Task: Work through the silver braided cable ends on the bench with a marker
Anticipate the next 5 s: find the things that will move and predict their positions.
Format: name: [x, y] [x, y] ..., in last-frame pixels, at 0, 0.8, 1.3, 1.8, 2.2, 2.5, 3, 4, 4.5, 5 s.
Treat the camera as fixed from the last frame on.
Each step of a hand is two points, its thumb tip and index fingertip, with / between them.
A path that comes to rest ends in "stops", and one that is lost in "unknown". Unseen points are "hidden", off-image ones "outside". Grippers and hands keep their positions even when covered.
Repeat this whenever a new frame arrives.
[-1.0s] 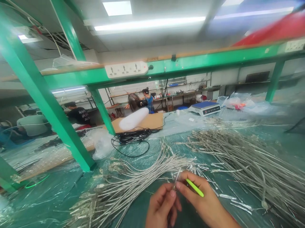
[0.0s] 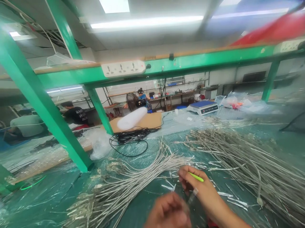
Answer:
lime-green pen-like tool: [195, 177] [189, 187] [194, 185] [200, 182] [197, 180] [191, 187] [191, 187] [193, 181] [192, 187] [198, 193]
silver braided cable: [191, 199] [169, 187] [160, 197] [163, 187] [169, 187] [170, 188] [169, 187] [170, 191] [175, 196] [166, 195]
left hand: [182, 208]/[183, 209] [171, 191]/[172, 192] [158, 182]/[156, 183] [164, 186]/[161, 186] [168, 190]/[170, 190] [168, 192]/[173, 191] [165, 190]/[170, 191] [172, 191]/[170, 191] [177, 198]/[176, 198] [170, 188]/[165, 190]
right hand: [179, 170]/[181, 180] [172, 186]/[175, 195] [175, 197]/[175, 205] [181, 172]/[179, 186] [182, 174]/[179, 184] [175, 188]/[176, 193] [176, 188]/[179, 193] [179, 180]/[177, 183] [175, 187]/[177, 193] [179, 187]/[184, 197]

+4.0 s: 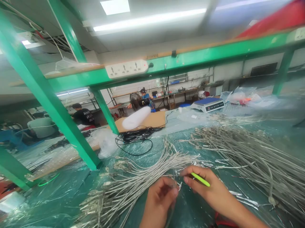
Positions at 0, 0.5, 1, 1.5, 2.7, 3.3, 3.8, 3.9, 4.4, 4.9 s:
lime-green pen-like tool: [200, 179] [199, 185] [205, 190] [190, 189] [193, 186] [198, 195] [188, 177] [193, 177] [207, 175] [208, 176]
silver braided cable: [176, 189] [181, 193] [172, 192] [174, 189] [168, 185] [167, 188] [170, 188] [170, 188] [171, 186] [173, 186]
left hand: [178, 188]/[177, 189] [184, 195]/[182, 196] [176, 185]/[171, 188] [175, 188]/[172, 189] [169, 180]/[167, 180] [164, 176]/[167, 175] [169, 180]/[174, 180] [169, 180]/[175, 181] [171, 182]/[178, 185] [172, 184]/[178, 186]
right hand: [185, 178]/[184, 181] [181, 184]/[184, 190] [185, 185]/[191, 194] [181, 202]/[176, 176] [180, 183]/[186, 195] [182, 178]/[184, 185] [186, 176]/[184, 168] [187, 174]/[185, 173] [197, 175]/[187, 185] [197, 176]/[190, 187]

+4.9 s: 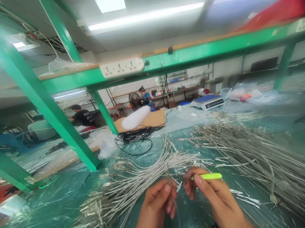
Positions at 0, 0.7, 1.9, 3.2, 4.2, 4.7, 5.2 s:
lime-green pen-like tool: [206, 177] [205, 180] [200, 196] [204, 192] [207, 185] [218, 172] [213, 207]
left hand: [171, 185]/[176, 187] [168, 184]/[175, 189] [165, 181]/[172, 187] [170, 186]/[177, 192] [170, 186]/[176, 191] [169, 186]/[175, 194] [168, 185]/[173, 197]
right hand: [196, 177]/[188, 188] [192, 180]/[182, 182] [185, 192]/[175, 182] [189, 187]/[179, 175] [192, 182]/[183, 174] [204, 166]/[195, 160] [196, 195]/[185, 200]

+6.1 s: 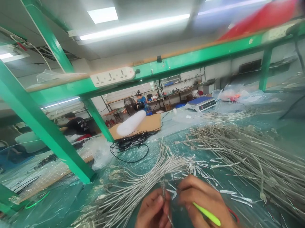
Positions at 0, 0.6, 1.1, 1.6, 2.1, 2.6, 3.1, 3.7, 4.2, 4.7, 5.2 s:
lime-green pen-like tool: [206, 213] [193, 187] [189, 193] [190, 195] [196, 199] [185, 193] [186, 194] hidden hidden [183, 191] [184, 194]
silver braided cable: [164, 196] [166, 195] [171, 194] [172, 194] [158, 184] [168, 198] [169, 197] [164, 191] [135, 186] [157, 187] [163, 194]
left hand: [164, 197]/[170, 202] [166, 198]/[172, 201] [172, 201]/[177, 211] [172, 199]/[175, 204] [163, 189]/[160, 191] [171, 199]/[172, 203] [172, 199]/[171, 185] [160, 195]/[167, 197] [136, 185]/[140, 192] [153, 193]/[160, 196] [166, 195]/[171, 206]
right hand: [189, 201]/[181, 209] [177, 187]/[172, 181] [172, 197]/[172, 196] [172, 192]/[176, 201] [178, 194]/[178, 199] [171, 203]/[169, 193] [172, 198]/[175, 204] [170, 193]/[175, 203] [178, 177]/[183, 187] [169, 201]/[168, 188] [169, 197]/[174, 205]

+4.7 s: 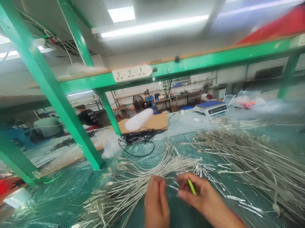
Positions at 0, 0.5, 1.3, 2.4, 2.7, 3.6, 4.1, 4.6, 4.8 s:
lime-green pen-like tool: [192, 186] [193, 189] [199, 178] [200, 180] [199, 180] [200, 184] [201, 180] stops
silver braided cable: [166, 180] [172, 186] [158, 188] [182, 189] [184, 192] stops
left hand: [162, 184]/[168, 188] [175, 188]/[178, 199] [147, 170]/[152, 178] [184, 194]/[185, 192] [185, 196]/[191, 202] [184, 194]/[191, 201] [185, 193]/[187, 198] [182, 192]/[189, 204] [181, 192]/[188, 205]
right hand: [178, 193]/[176, 182] [178, 190]/[183, 198] [186, 174]/[192, 188] [186, 176]/[192, 190] [186, 176]/[192, 189] [184, 181]/[191, 191] [186, 175]/[191, 189] [187, 176]/[190, 188] [186, 177]/[189, 187]

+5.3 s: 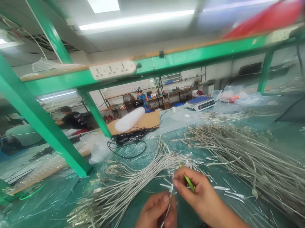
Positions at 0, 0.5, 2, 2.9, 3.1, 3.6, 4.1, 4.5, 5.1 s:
lime-green pen-like tool: [189, 182] [202, 174] [197, 176] [198, 175] [198, 177] [198, 171] [197, 172] [198, 170] [199, 171]
silver braided cable: [171, 196] [162, 186] [165, 185] [166, 186] [166, 186] [169, 186] stops
left hand: [167, 194]/[174, 210] [160, 182]/[167, 189] [163, 185]/[171, 193] [164, 187]/[171, 196] [164, 186]/[171, 196] [168, 188]/[173, 197] [164, 186]/[172, 195] [165, 187]/[172, 198] [166, 188]/[172, 197]
right hand: [174, 181]/[177, 189] [192, 169]/[181, 158] [179, 171]/[181, 188] [181, 170]/[182, 188] [180, 172]/[182, 190] [181, 168]/[183, 187] [179, 168]/[181, 187] [181, 166]/[182, 184] [182, 168]/[183, 186]

